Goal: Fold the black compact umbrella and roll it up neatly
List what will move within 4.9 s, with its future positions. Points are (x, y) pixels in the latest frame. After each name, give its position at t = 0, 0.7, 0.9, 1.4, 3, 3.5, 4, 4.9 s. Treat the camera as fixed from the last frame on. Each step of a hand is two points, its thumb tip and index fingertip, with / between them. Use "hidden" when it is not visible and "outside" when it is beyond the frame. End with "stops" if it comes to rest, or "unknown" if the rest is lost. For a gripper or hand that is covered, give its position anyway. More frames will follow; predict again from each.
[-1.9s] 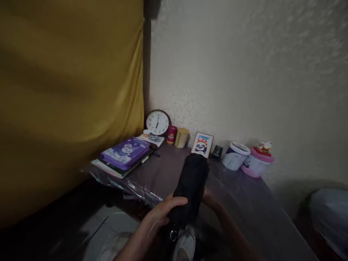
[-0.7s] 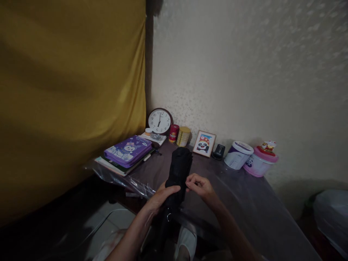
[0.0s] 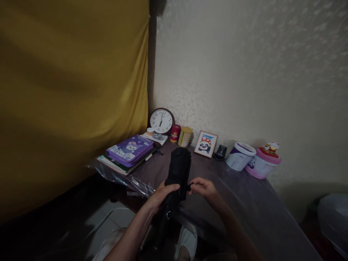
black compact umbrella: (177, 181) (180, 181) (179, 182) (179, 184) (191, 185) (197, 191) (196, 184) (190, 176)
left hand: (178, 185)/(179, 184) (185, 191)/(183, 184) (184, 193)/(183, 185) (182, 193)/(180, 183) (192, 198)/(189, 192) (194, 215)/(188, 195) (194, 209)/(188, 197) (187, 197)/(182, 186)
right hand: (191, 185)/(189, 187) (187, 186)/(184, 188) (184, 187)/(182, 189) (183, 186)/(180, 186) (193, 172)/(191, 172) (214, 166)/(210, 165) (214, 165)/(207, 166) (197, 174)/(202, 165)

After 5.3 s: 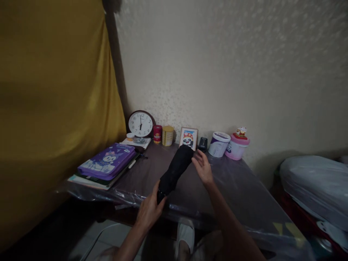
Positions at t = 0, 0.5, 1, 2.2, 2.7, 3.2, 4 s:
black compact umbrella: (175, 172) (177, 181) (179, 182) (168, 172) (167, 172) (168, 172) (172, 171)
left hand: (164, 196)/(159, 181) (160, 204)/(160, 186) (159, 206)/(161, 186) (170, 193)/(165, 187) (167, 195)/(161, 184) (167, 195)/(158, 179) (170, 194)/(160, 182)
right hand: (193, 159)/(196, 151) (193, 165)/(193, 164) (193, 163)/(195, 159) (173, 170)/(175, 171) (171, 171)/(173, 169) (172, 169)/(173, 175) (177, 169)/(178, 173)

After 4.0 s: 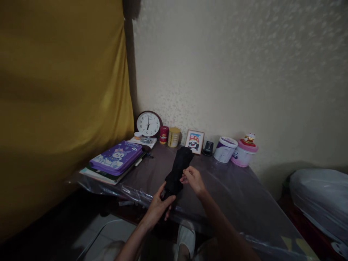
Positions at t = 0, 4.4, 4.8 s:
black compact umbrella: (177, 173) (197, 184) (196, 193)
left hand: (175, 194)/(165, 182) (183, 209)/(181, 201) (178, 216)/(179, 204)

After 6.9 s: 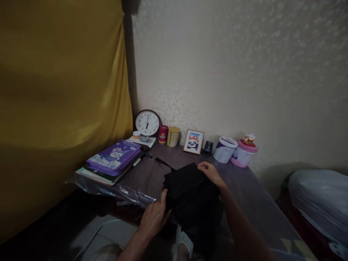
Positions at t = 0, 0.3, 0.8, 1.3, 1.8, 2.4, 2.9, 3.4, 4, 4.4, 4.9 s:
left hand: (168, 208)/(166, 190) (168, 211)/(170, 184) (168, 212)/(173, 185) (169, 212)/(172, 186) (167, 209)/(169, 184) (167, 209)/(169, 184) (168, 210)/(169, 185) (169, 210)/(164, 183) (170, 211)/(173, 185) (169, 214)/(180, 192) (170, 212)/(174, 189)
right hand: (199, 168)/(198, 168) (199, 169)/(198, 169) (198, 169)/(195, 167) (194, 176)/(190, 176) (221, 187)/(213, 180) (219, 193)/(211, 186) (212, 173)/(208, 173) (197, 168)/(196, 169) (194, 170)/(193, 171) (193, 168)/(191, 170) (187, 174)/(183, 174)

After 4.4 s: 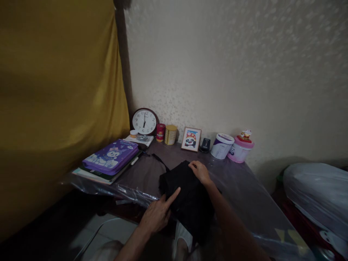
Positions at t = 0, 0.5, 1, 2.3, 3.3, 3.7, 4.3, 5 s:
left hand: (168, 210)/(177, 188) (168, 208)/(172, 186) (166, 203)/(168, 183) (165, 202)/(166, 183) (168, 204)/(169, 189) (168, 202)/(161, 178) (166, 207)/(171, 185) (165, 201)/(167, 182)
right hand: (190, 165)/(189, 167) (184, 171)/(181, 171) (206, 165)/(203, 166) (202, 171)/(200, 170) (190, 163)/(189, 164) (188, 164)/(189, 166) (189, 162)/(188, 159) (208, 170)/(204, 169)

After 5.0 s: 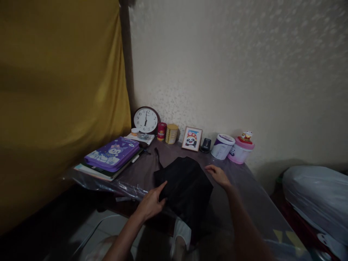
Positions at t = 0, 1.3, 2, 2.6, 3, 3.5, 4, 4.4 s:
black compact umbrella: (185, 189) (185, 191) (186, 195) (184, 195) (185, 195) (185, 186) (182, 181) (183, 184)
left hand: (165, 199)/(167, 180) (166, 202)/(168, 184) (167, 205)/(166, 182) (165, 208)/(173, 185) (167, 206)/(171, 186) (165, 199)/(167, 180) (164, 194)/(164, 176) (165, 196)/(164, 178)
right hand: (208, 170)/(205, 169) (195, 162)/(193, 162) (189, 167)/(189, 169) (188, 168)/(188, 170) (187, 166)/(185, 166) (205, 164)/(202, 162) (207, 174)/(202, 166) (206, 167)/(205, 167)

